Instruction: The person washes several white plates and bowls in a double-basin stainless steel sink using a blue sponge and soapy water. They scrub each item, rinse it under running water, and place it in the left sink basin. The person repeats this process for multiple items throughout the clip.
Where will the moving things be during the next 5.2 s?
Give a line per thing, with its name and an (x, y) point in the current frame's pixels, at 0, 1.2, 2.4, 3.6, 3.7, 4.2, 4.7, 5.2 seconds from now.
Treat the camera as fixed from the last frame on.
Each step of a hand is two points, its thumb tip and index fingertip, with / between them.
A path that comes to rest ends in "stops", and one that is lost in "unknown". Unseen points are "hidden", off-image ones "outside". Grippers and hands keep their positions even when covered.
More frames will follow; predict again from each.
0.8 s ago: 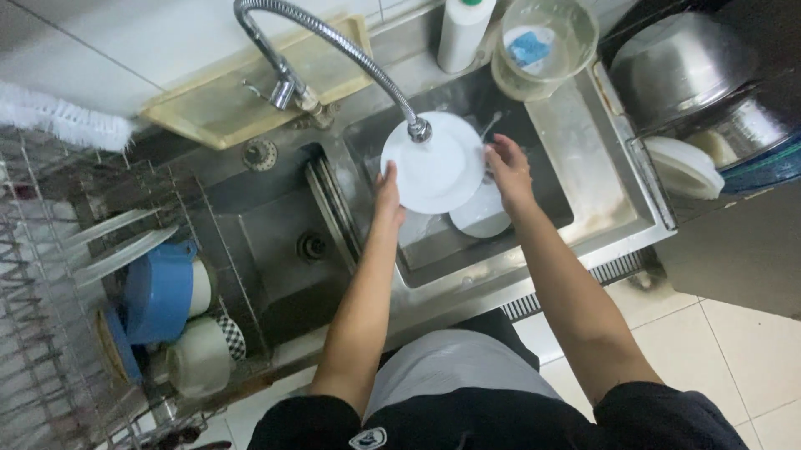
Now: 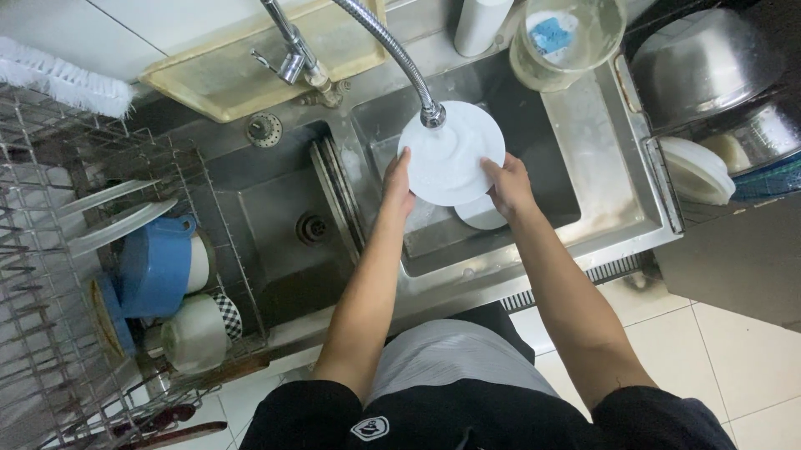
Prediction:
white round plate: (452, 154) (456, 151) (456, 153) (448, 151) (447, 149) (444, 154) (452, 158) (433, 147)
left hand: (406, 145)/(411, 147) (454, 145)/(429, 113) (410, 144)/(419, 146) (412, 159)/(407, 154) (410, 155)/(404, 149) (406, 150)/(390, 147) (413, 146)/(424, 152) (402, 142)/(390, 137)
right hand: (482, 159)/(485, 153) (481, 156)/(481, 152) (472, 159)/(454, 154) (470, 151)/(482, 133) (468, 152)/(480, 134) (466, 155)/(477, 142) (457, 181)/(451, 178) (461, 150)/(477, 129)

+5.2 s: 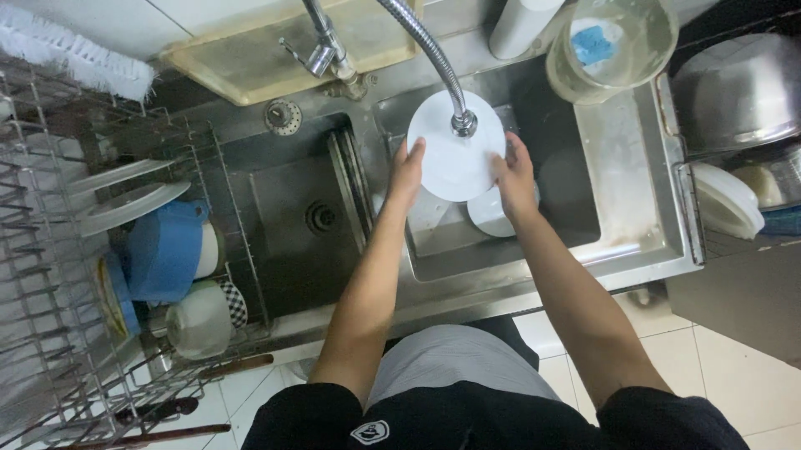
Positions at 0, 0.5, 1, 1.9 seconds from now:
white round plate: (457, 146) (477, 156) (452, 178) hidden
left hand: (425, 138)/(413, 131) (430, 151)/(426, 144) (375, 145)/(374, 131) (276, 242)/(273, 217)
right hand: (487, 154)/(505, 133) (503, 157)/(511, 150) (479, 184)/(465, 173) outside/(16, 169)

